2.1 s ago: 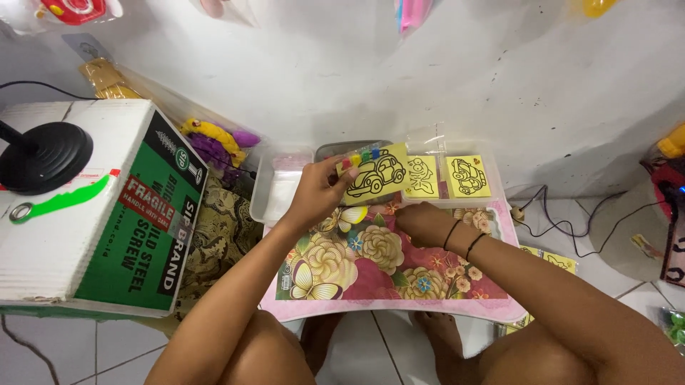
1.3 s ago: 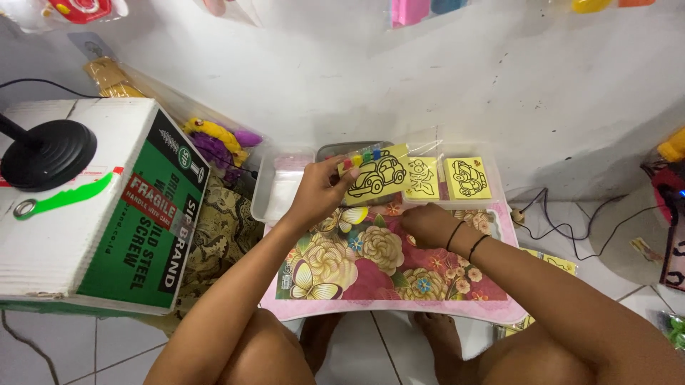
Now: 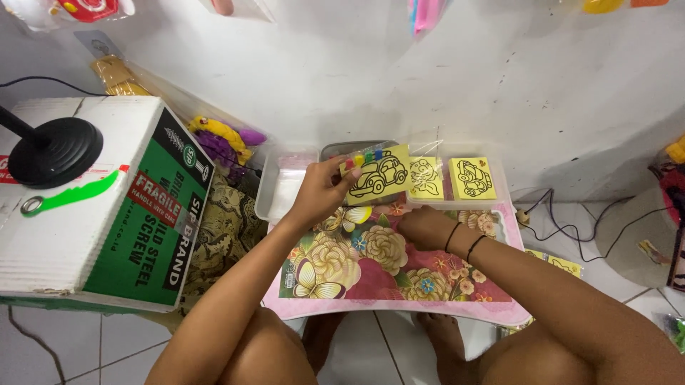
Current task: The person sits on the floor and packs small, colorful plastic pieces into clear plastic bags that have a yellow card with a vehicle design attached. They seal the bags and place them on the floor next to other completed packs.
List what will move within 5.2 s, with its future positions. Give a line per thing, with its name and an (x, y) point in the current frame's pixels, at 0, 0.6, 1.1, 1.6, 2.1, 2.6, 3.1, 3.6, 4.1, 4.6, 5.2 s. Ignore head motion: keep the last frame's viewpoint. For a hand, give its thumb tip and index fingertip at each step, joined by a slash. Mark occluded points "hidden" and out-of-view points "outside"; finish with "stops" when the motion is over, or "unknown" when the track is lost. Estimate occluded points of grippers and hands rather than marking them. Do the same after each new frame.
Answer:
clear bag with yellow car card and colorful pieces: (378, 174) (377, 174) (376, 172) (376, 173) (377, 173) (376, 176) (369, 177) (367, 185) (384, 196) stops
left hand: (360, 174)/(358, 163) (358, 173)/(357, 166) (356, 172)/(353, 172) (356, 172)/(354, 172) (356, 173)/(354, 175) (355, 175)/(353, 177) (344, 177)/(345, 176) (345, 180)/(345, 185) (357, 194)/(358, 197) (366, 191)/(370, 195) (373, 213)/(373, 213)
right hand: (416, 240)/(413, 236) (419, 236)/(416, 229) (412, 207)/(416, 205) (449, 162)/(439, 156) (459, 154)/(442, 141) (453, 152)/(452, 133) (448, 144)/(448, 137) (424, 164)/(420, 155) (414, 188)/(410, 178) (410, 201)/(406, 198) (408, 200)/(408, 193)

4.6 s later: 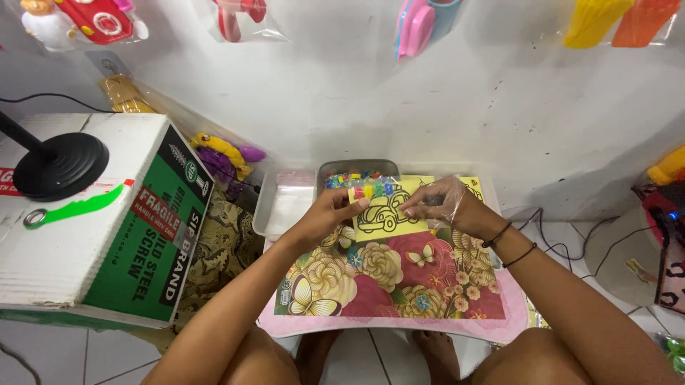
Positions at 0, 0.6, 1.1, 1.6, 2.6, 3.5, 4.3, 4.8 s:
clear bag with yellow car card and colorful pieces: (386, 210) (386, 207) (383, 204) (383, 206) (381, 209) (375, 200) (361, 185) (367, 186)
left hand: (363, 202)/(367, 207) (370, 224)/(370, 224) (368, 222)/(370, 219) (367, 222)/(368, 219) (361, 223)/(362, 223) (357, 215)/(360, 217) (350, 203)/(346, 208) (360, 208)/(360, 209)
right hand: (406, 212)/(402, 210) (404, 212)/(404, 205) (407, 212)/(405, 207) (405, 208)/(396, 205) (412, 200)/(397, 195) (434, 171)/(404, 179) (436, 194)/(441, 211) (403, 201)/(394, 182)

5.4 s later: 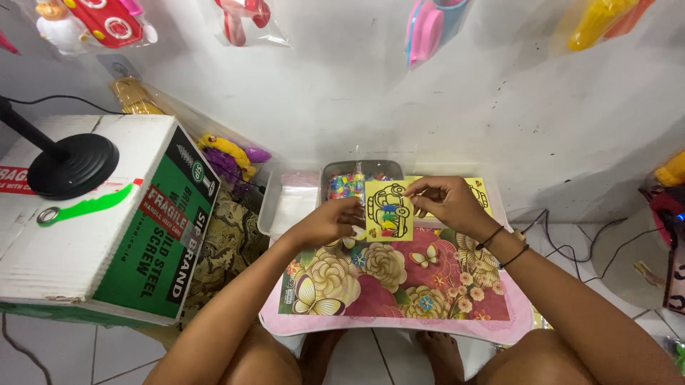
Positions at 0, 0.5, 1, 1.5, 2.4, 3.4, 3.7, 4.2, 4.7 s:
left hand: (352, 231)/(367, 212) (371, 217)/(368, 204) (372, 216)/(371, 203) (372, 218)/(372, 205) (370, 212)/(369, 200) (374, 210)/(370, 196) (360, 193)/(354, 170) (362, 199)/(350, 165) (365, 200)/(366, 181)
right hand: (418, 201)/(409, 192) (414, 205)/(403, 197) (417, 206)/(407, 196) (415, 208)/(404, 198) (419, 202)/(405, 193) (415, 195)/(409, 172) stops

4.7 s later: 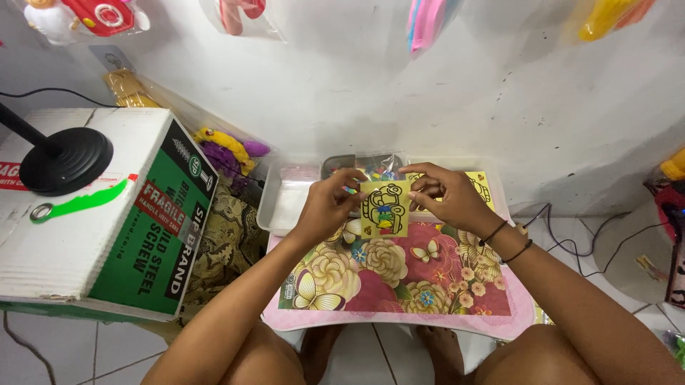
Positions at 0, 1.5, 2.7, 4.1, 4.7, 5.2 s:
clear bag with yellow car card and colorful pieces: (384, 209) (385, 212) (385, 220) (394, 216) (468, 205) (644, 244)
left hand: (364, 197)/(365, 178) (361, 193)/(361, 196) (362, 202)/(360, 204) (362, 199)/(363, 205) (399, 209)/(395, 220) (390, 235)/(379, 248)
right hand: (417, 194)/(405, 168) (417, 193)/(411, 191) (416, 199)/(406, 195) (420, 199)/(416, 198) (483, 181)/(485, 184) (656, 219)/(659, 218)

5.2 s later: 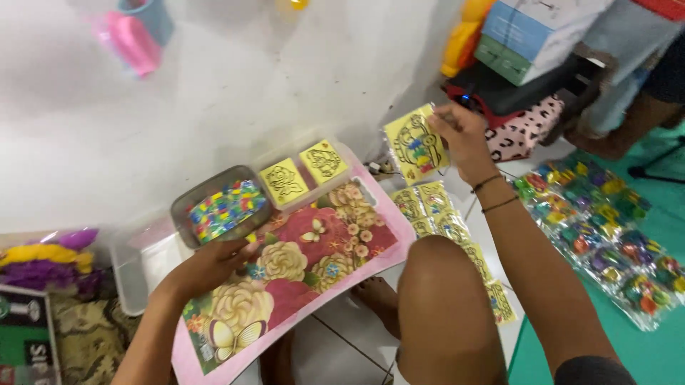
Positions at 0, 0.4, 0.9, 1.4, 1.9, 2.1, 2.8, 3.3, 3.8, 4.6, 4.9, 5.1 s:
clear bag with yellow car card and colorful pieces: (415, 143) (488, 219) (477, 243) (468, 214) (460, 214) (466, 216) stops
left hand: (251, 248)/(253, 263) (238, 262)/(244, 271) (214, 272)/(215, 277) (188, 299)/(195, 300) (188, 298)/(192, 308) (198, 290)/(201, 302) (210, 287)/(218, 293) stops
right hand: (430, 116)/(433, 113) (491, 212)/(488, 212) (482, 243)/(480, 238) (466, 217)/(462, 213) (456, 221)/(460, 213) (438, 227)/(443, 210) (422, 236)/(429, 214) (412, 245)/(412, 226) (408, 241)/(411, 225) (424, 233)/(437, 216) (423, 237)/(425, 217) (421, 245)/(421, 223)

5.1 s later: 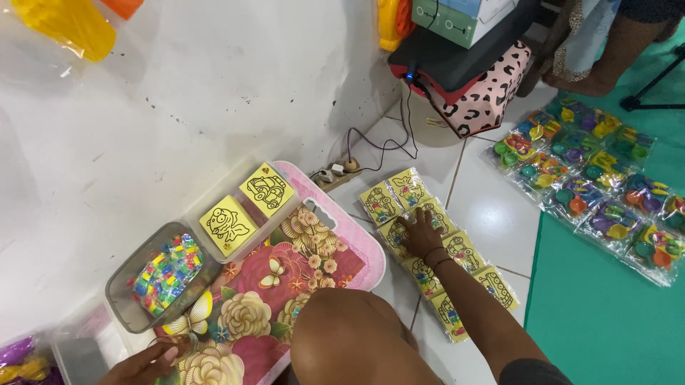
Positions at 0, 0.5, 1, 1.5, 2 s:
left hand: (172, 353)/(186, 351) (172, 358)/(184, 352) (174, 353)/(186, 350) (174, 347)/(180, 346) (166, 358)/(172, 348)
right hand: (404, 242)/(399, 218) (403, 242)/(403, 217) (404, 240)/(403, 215) (405, 237)/(406, 213) (343, 227)/(342, 211)

